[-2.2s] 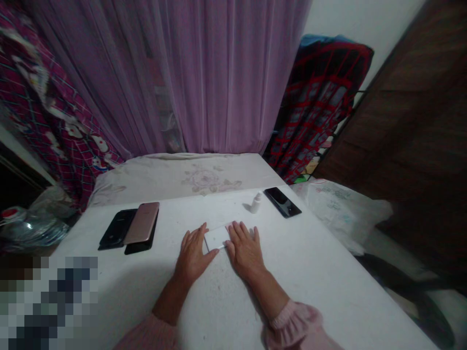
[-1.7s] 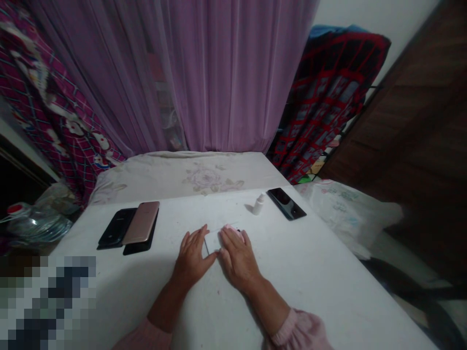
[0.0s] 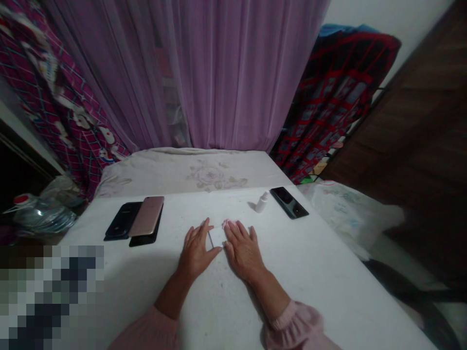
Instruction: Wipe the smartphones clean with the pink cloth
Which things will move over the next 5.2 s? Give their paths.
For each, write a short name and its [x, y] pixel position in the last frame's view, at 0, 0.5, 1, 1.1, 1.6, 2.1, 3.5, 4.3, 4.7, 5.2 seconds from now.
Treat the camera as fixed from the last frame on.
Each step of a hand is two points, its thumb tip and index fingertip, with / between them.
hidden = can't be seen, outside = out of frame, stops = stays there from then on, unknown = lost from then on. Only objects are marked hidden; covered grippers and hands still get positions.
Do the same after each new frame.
pink cloth: [225, 225] [226, 230] [227, 235] [239, 228] [239, 217] [230, 251] [236, 218] [225, 219] [230, 221] [232, 227]
left hand: [216, 246]/[210, 218] [216, 245]/[210, 218] [216, 245]/[210, 218] [216, 245]/[210, 218] [214, 247]/[212, 220] [208, 236]/[212, 231] [221, 251]/[212, 228] [224, 253]/[215, 233] [222, 254]/[220, 233] [216, 252]/[217, 230]
right hand: [229, 240]/[226, 224] [228, 250]/[224, 230] [228, 259]/[226, 236] [238, 249]/[238, 228] [240, 233]/[238, 218] [240, 273]/[230, 251] [243, 229]/[236, 216] [228, 230]/[222, 218] [233, 231]/[227, 219] [233, 241]/[224, 230]

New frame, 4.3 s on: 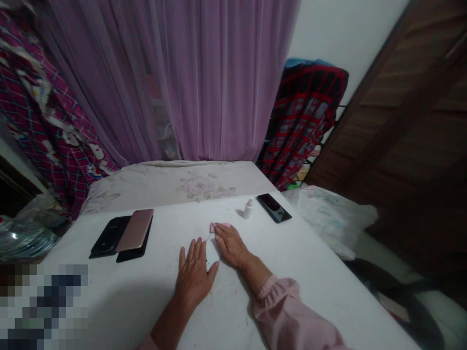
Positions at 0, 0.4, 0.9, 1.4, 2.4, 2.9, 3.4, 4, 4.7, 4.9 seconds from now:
white smartphone: [212, 249] [215, 250] [213, 251] [220, 254] [216, 253] [215, 252] [217, 253] [219, 249] [213, 255] [214, 254]
pink cloth: [214, 227] [219, 229] [220, 235] [234, 239] [228, 245] [227, 246] [233, 248] [231, 238] [241, 233] [241, 233]
left hand: [214, 262]/[205, 243] [213, 263]/[210, 242] [207, 262]/[207, 240] [209, 263]/[207, 242] [211, 263]/[205, 243] [210, 264]/[205, 243] [212, 261]/[206, 243] [214, 257]/[209, 244] [204, 253]/[201, 242] [215, 272]/[207, 246]
right hand: [217, 238]/[212, 227] [222, 239]/[216, 228] [221, 248]/[214, 238] [234, 253]/[227, 240] [226, 266]/[221, 248] [226, 268]/[221, 248] [230, 271]/[224, 251] [240, 247]/[235, 233] [239, 245]/[240, 230] [241, 244]/[237, 235]

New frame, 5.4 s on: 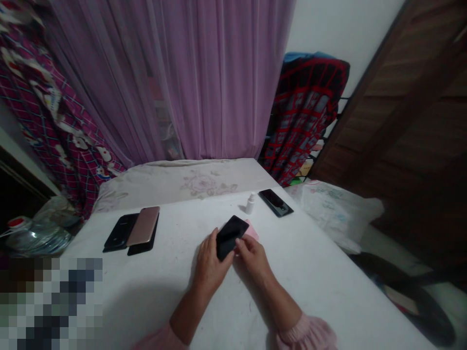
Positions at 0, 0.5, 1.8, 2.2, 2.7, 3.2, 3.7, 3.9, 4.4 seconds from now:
white smartphone: [231, 236] [287, 226] [275, 202] stops
pink cloth: [251, 231] [251, 231] [240, 230] hidden hidden hidden hidden [286, 214] [292, 218]
rose-gold smartphone with white front: [144, 226] [144, 226] [144, 226] [145, 225] [151, 223] [164, 223] [186, 233] [186, 233] [193, 238]
left hand: [227, 249]/[217, 228] [224, 253]/[221, 232] [194, 239]/[194, 226] [154, 235]/[144, 232] [155, 235]/[151, 228] [152, 226]/[155, 224] [172, 242]/[177, 239] [173, 242]/[177, 239] [185, 243]/[185, 242]
right hand: [235, 239]/[231, 238] [295, 218]/[291, 216] [240, 239]/[239, 223] [239, 234]/[236, 227] [251, 226]/[247, 224] [276, 210]/[282, 205] [289, 205]/[286, 210] [286, 207]/[284, 211] [290, 209]/[285, 211]

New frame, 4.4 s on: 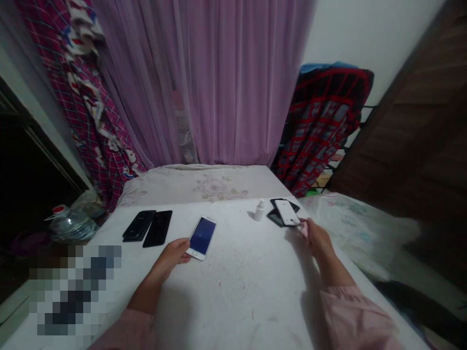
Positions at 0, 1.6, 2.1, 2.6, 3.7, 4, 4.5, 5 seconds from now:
white smartphone: [287, 212] [282, 209] [284, 208] [276, 201] [272, 218] stops
pink cloth: [303, 228] hidden hidden hidden hidden hidden [262, 235] [254, 243]
rose-gold smartphone with white front: [201, 237] [220, 254] [220, 254] [220, 254] [220, 253] [220, 253] [224, 252] [224, 253]
left hand: [194, 241]/[193, 240] [201, 242]/[205, 242] [201, 242]/[205, 242] [200, 242]/[204, 242] [200, 242]/[205, 242] [200, 242]/[204, 242] [216, 267]/[213, 241] [221, 265]/[218, 239]
right hand: [302, 219]/[296, 220] [283, 217]/[290, 204] [283, 216]/[296, 215] [273, 202]/[286, 211] [284, 218]/[293, 219] [285, 216]/[294, 217] [265, 234]/[261, 235] [257, 244]/[254, 240]

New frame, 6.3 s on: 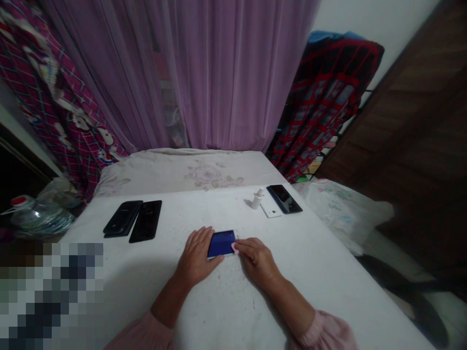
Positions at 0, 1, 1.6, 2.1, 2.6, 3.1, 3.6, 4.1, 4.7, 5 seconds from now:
pink cloth: [235, 247] [232, 252] [234, 244] [230, 233] [233, 234] [238, 242] [238, 228] stops
right hand: [241, 248]/[230, 244] [235, 251]/[227, 249] [234, 244]/[229, 243] [232, 232]/[226, 232] [234, 233]/[229, 233] [240, 241]/[234, 239] [242, 224]/[240, 223] [235, 236]/[232, 229] [236, 229]/[235, 232] [236, 228]/[235, 232]

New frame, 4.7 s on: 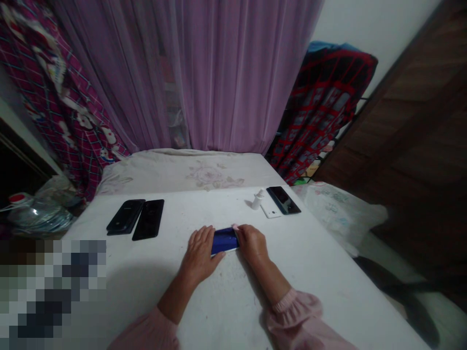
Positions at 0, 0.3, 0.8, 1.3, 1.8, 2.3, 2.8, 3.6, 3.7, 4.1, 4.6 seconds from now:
pink cloth: [236, 227] [237, 229] [241, 237] [241, 229] [230, 231] [233, 242] [232, 234] [233, 240] [232, 234] [227, 226] [235, 226]
left hand: [221, 251]/[217, 229] [221, 250]/[217, 229] [220, 249]/[215, 229] [218, 250]/[213, 228] [217, 251]/[214, 230] [218, 250]/[215, 230] [218, 250]/[214, 230] [219, 251]/[215, 230] [219, 251]/[215, 230] [213, 251]/[207, 230] [214, 251]/[209, 229]
right hand: [237, 228]/[237, 231] [238, 227]/[236, 231] [243, 236]/[241, 241] [241, 225]/[239, 224] [232, 232]/[228, 232] [235, 243]/[229, 240] [234, 236]/[229, 235] [235, 239]/[229, 238] [235, 236]/[230, 235] [228, 227]/[225, 229] [235, 226]/[232, 227]

